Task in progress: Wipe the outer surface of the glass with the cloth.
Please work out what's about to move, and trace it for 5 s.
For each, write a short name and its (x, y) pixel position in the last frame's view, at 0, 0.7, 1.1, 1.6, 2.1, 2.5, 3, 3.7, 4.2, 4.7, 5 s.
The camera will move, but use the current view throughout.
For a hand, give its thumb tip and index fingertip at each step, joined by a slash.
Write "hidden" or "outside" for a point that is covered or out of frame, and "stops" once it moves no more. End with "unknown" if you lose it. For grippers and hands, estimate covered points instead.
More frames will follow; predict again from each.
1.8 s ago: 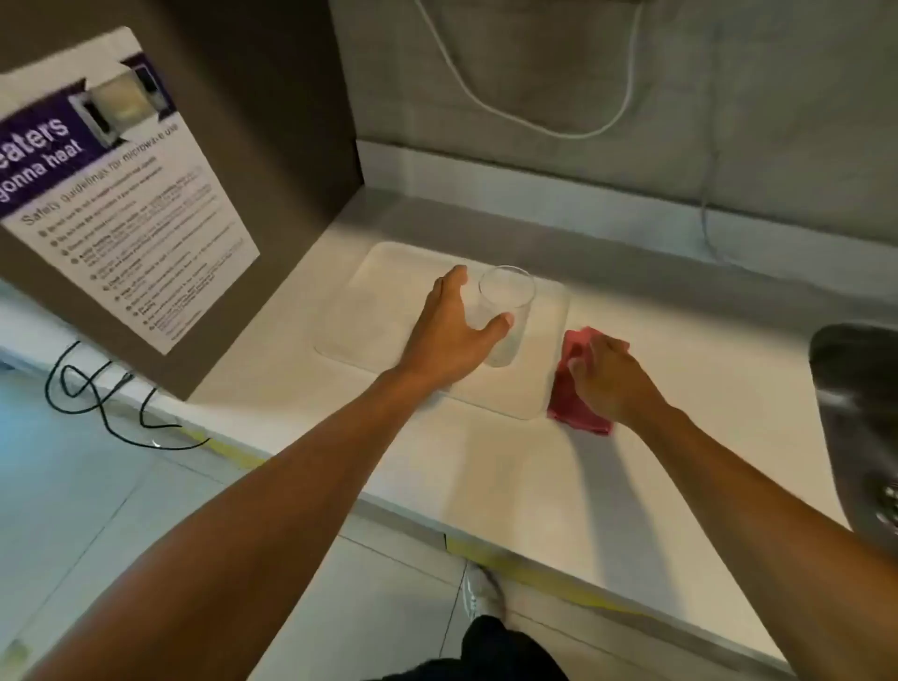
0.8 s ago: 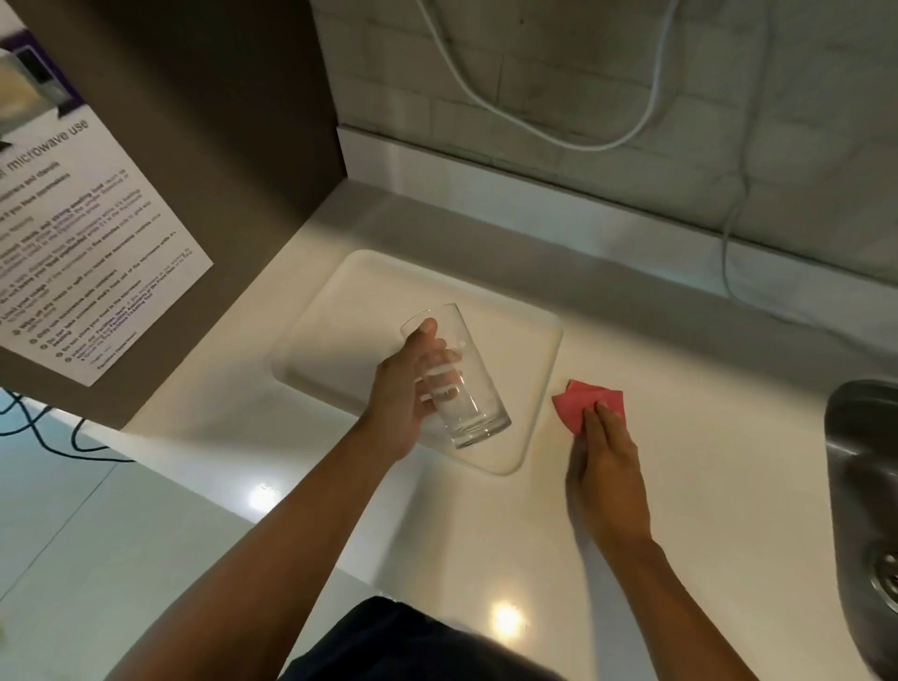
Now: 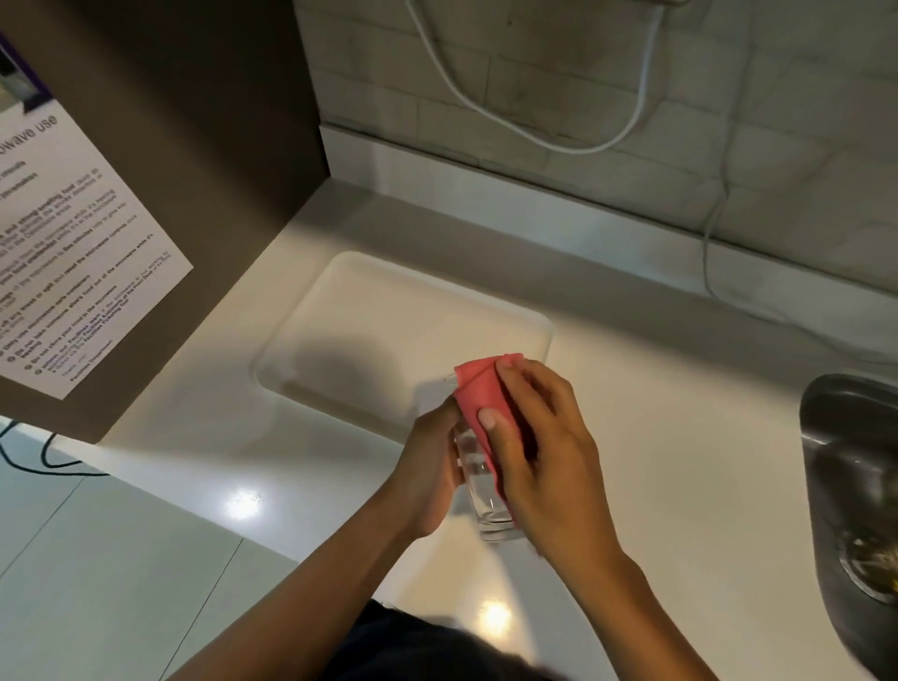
clear drinking glass: (485, 463) (461, 429) (463, 418) (471, 427) (471, 425) (456, 397) (458, 412) (463, 401) (449, 377) (450, 381) (448, 386)
pink cloth: (490, 407) (486, 412) (474, 387) (494, 402) (480, 368) (465, 389) (485, 420) (476, 378) (468, 419) (462, 409) (466, 426)
left hand: (473, 382)/(505, 383) (442, 359)/(484, 388) (442, 351)/(485, 372) (453, 360)/(495, 385) (448, 353)/(493, 374) (430, 330)/(482, 357) (424, 347)/(483, 371) (429, 339)/(490, 362) (411, 318)/(468, 354) (414, 330)/(481, 364) (411, 333)/(468, 369)
right hand: (494, 409)/(501, 361) (482, 376)/(485, 330) (476, 401)/(483, 342) (492, 399)/(495, 356) (483, 385)/(486, 335) (471, 415)/(474, 356) (489, 392)/(478, 359) (485, 389)/(484, 342) (480, 433)/(473, 378) (474, 434)/(465, 376) (477, 448)/(464, 393)

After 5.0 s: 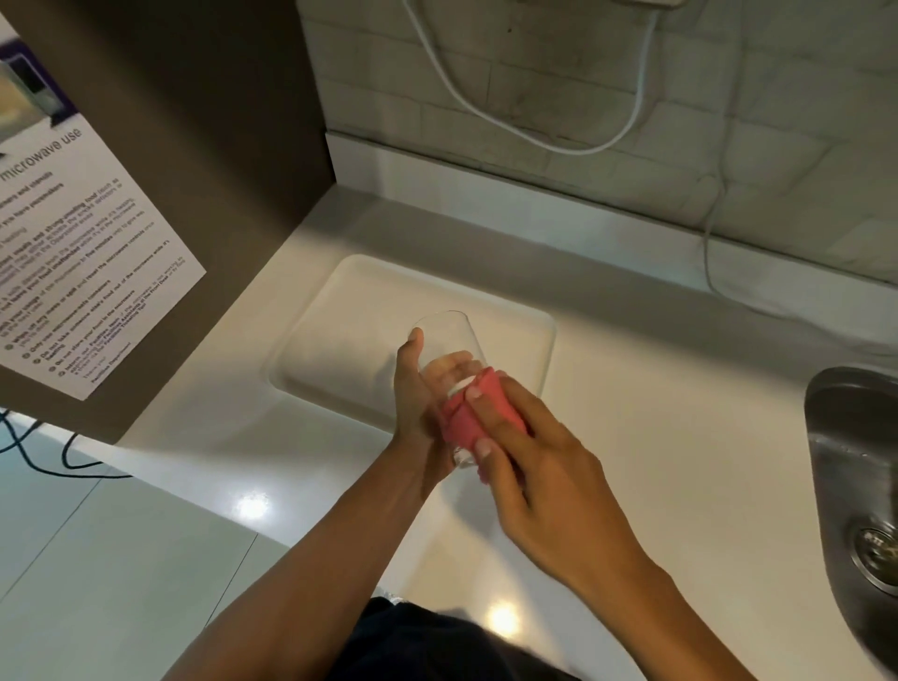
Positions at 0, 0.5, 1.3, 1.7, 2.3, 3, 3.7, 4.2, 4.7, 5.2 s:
clear drinking glass: (456, 382) (462, 389) (489, 428) (475, 413) (461, 401) (457, 386) (448, 400) (448, 389) (447, 398) (448, 385)
pink cloth: (476, 417) (485, 416) (488, 356) (485, 387) (466, 383) (465, 417) (475, 438) (464, 405) (472, 428) (451, 420)
left hand: (420, 330)/(475, 365) (453, 329)/(468, 366) (472, 363)/(508, 371) (448, 345)/(495, 357) (441, 334)/(492, 350) (429, 325)/(468, 363) (422, 339)/(456, 377) (423, 332)/(457, 369) (417, 342)/(454, 376) (413, 334)/(465, 367)
right hand: (487, 439)/(473, 387) (496, 437)/(490, 383) (495, 375)/(498, 319) (491, 402)/(497, 347) (470, 401)/(477, 339) (473, 428)/(479, 364) (480, 423)/(482, 368) (471, 419)/(478, 358) (479, 413)/(480, 363) (455, 443)/(449, 380)

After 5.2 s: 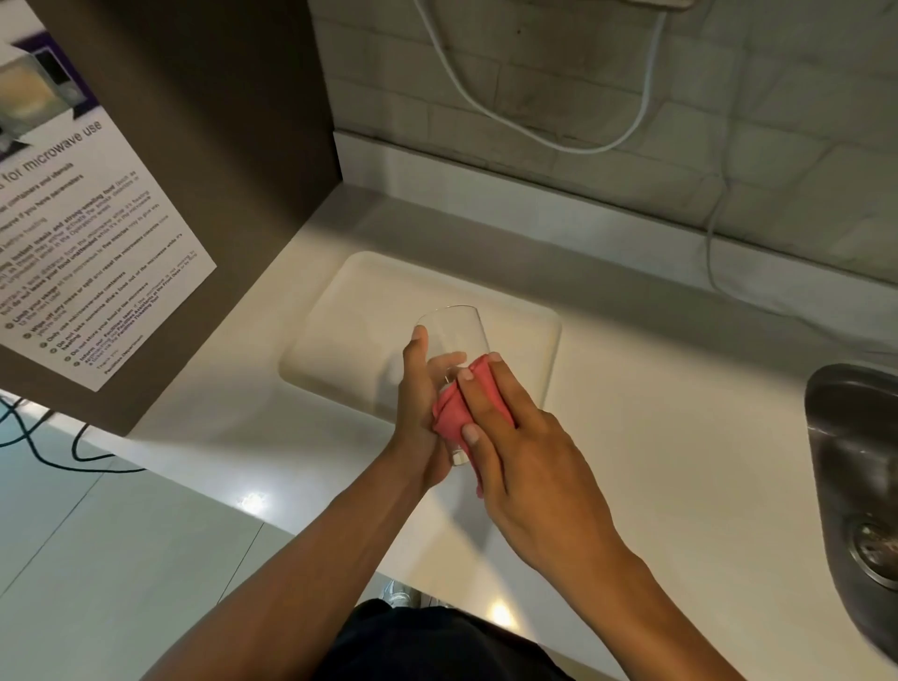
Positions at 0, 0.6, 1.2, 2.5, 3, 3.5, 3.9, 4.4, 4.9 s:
clear drinking glass: (459, 378) (471, 395) (478, 419) (455, 389) (457, 401) (451, 378) (459, 388) (485, 416) (466, 385)
pink cloth: (466, 409) (487, 384) (483, 363) (463, 395) (475, 407) (457, 413) (479, 404) (509, 386) (480, 375)
left hand: (425, 327)/(475, 361) (441, 330)/(494, 350) (444, 345)/(496, 347) (422, 333)/(477, 362) (423, 347)/(481, 376) (415, 329)/(465, 363) (431, 330)/(477, 367) (464, 353)/(501, 381) (430, 335)/(478, 356)
right hand: (471, 431)/(463, 370) (491, 389)/(503, 327) (487, 373)/(508, 316) (473, 410)/(479, 355) (486, 395)/(486, 351) (469, 429)/(466, 371) (492, 404)/(496, 354) (514, 348)/(519, 309) (486, 386)/(497, 336)

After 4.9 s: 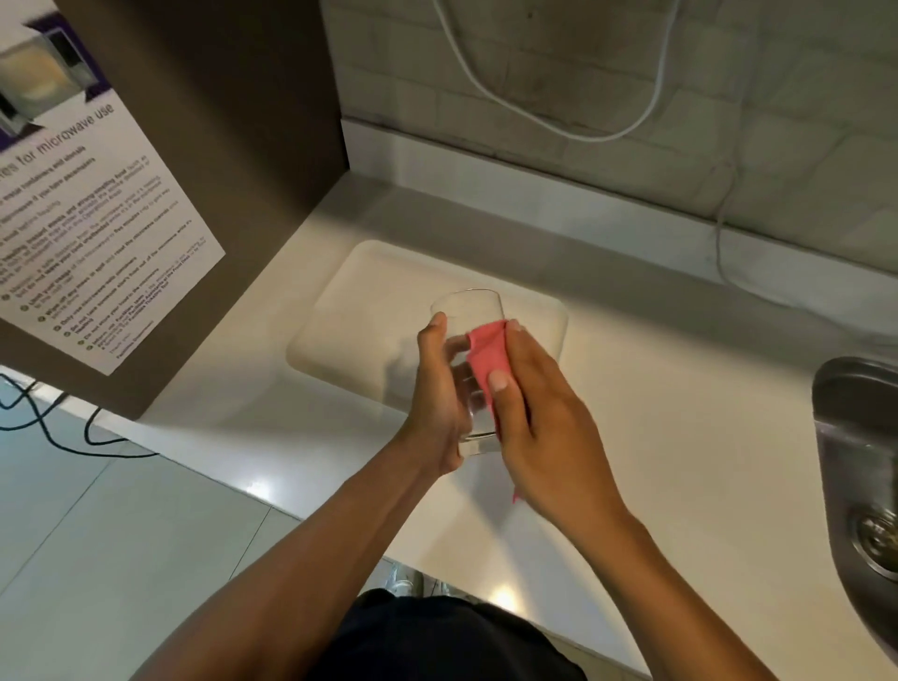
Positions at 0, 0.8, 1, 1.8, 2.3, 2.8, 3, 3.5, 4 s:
clear drinking glass: (474, 372) (473, 377) (476, 371) (463, 364) (480, 372) (473, 382) (492, 401) (457, 376) (466, 390)
pink cloth: (490, 361) (502, 403) (492, 361) (485, 402) (501, 417) (489, 368) (523, 388) (484, 389) (508, 442)
left hand: (439, 322)/(486, 344) (441, 322)/(493, 356) (446, 318)/(498, 347) (429, 314)/(482, 348) (437, 322)/(476, 353) (450, 329)/(506, 358) (467, 342)/(508, 374) (426, 329)/(493, 359) (435, 337)/(486, 373)
right hand: (496, 372)/(506, 323) (507, 381)/(504, 339) (505, 373)/(510, 323) (503, 400)/(497, 348) (518, 415)/(520, 358) (501, 371)/(503, 320) (532, 335)/(517, 314) (496, 381)/(489, 336) (516, 380)/(478, 373)

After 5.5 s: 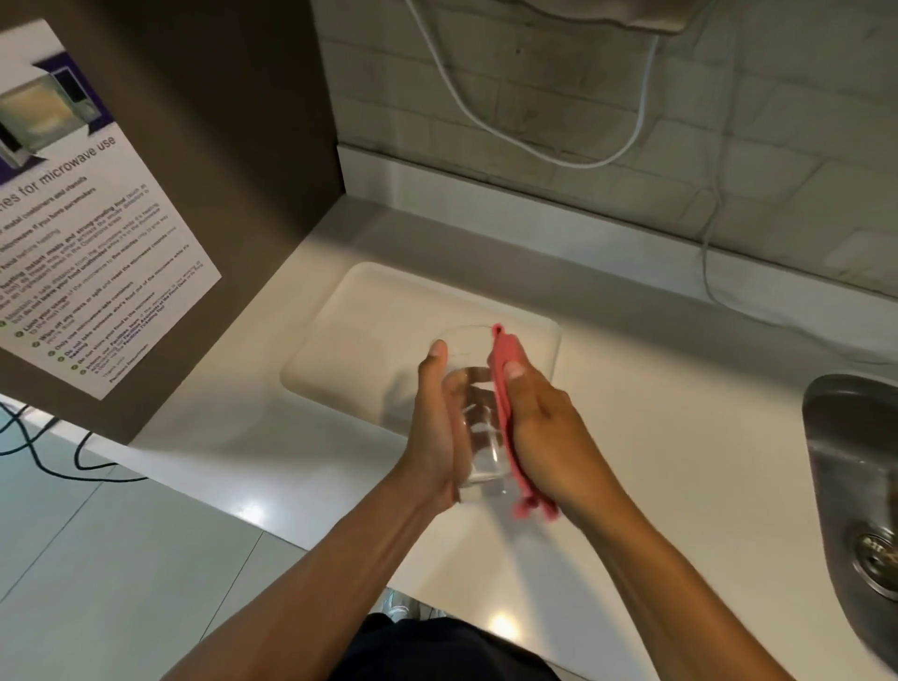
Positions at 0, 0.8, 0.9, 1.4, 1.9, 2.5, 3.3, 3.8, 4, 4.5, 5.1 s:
clear drinking glass: (477, 413) (475, 400) (480, 402) (456, 366) (460, 370) (459, 350) (457, 371) (454, 395) (456, 369) (459, 370) (467, 333)
pink cloth: (509, 414) (518, 443) (527, 450) (491, 391) (497, 380) (478, 371) (498, 393) (508, 420) (494, 430) (503, 423) (530, 431)
left hand: (440, 344)/(496, 377) (428, 339)/(496, 369) (434, 336)/(504, 366) (434, 308)/(504, 341) (448, 322)/(514, 337) (454, 327)/(506, 337) (435, 326)/(515, 346) (435, 345)/(487, 365) (416, 333)/(496, 348) (425, 324)/(497, 347) (444, 289)/(453, 312)
right hand: (514, 358)/(494, 344) (531, 382)/(478, 407) (526, 372)/(476, 409) (505, 391)/(500, 328) (500, 376)/(503, 320) (495, 382)/(475, 337) (501, 403)/(512, 337) (521, 356)/(484, 335) (514, 387)/(499, 352) (534, 365)/(496, 346) (561, 380)/(529, 365)

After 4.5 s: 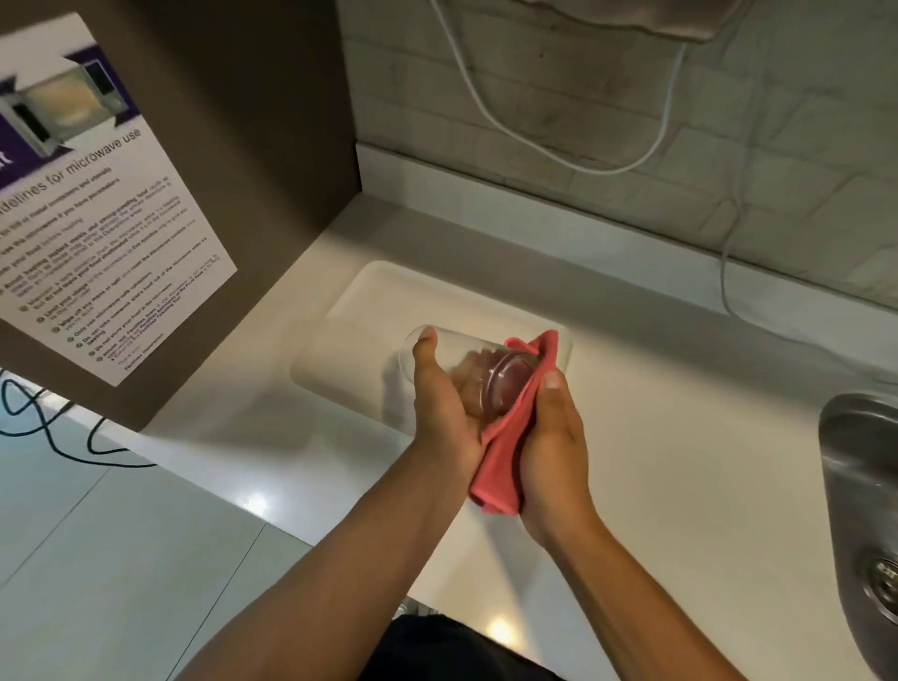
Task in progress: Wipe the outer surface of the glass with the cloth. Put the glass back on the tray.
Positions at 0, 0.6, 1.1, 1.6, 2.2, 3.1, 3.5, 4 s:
clear drinking glass: (470, 374) (480, 337) (481, 347) (484, 360) (503, 350) stops
pink cloth: (512, 428) (538, 438) (604, 427) (596, 429) (580, 441) (520, 457) (587, 459) (658, 345)
left hand: (437, 326)/(508, 352) (457, 291)/(465, 314) (513, 334)/(459, 307) (514, 372)/(467, 330) (550, 423)/(571, 374) (543, 438)/(541, 423) (580, 436)/(577, 406) (617, 314)/(630, 316)
right hand: (546, 372)/(508, 351) (573, 388)/(540, 371) (600, 395)/(595, 355) (601, 407)/(594, 395) (587, 418)/(618, 340) (561, 455)/(548, 423) (629, 441)/(632, 403) (706, 347)/(694, 332)

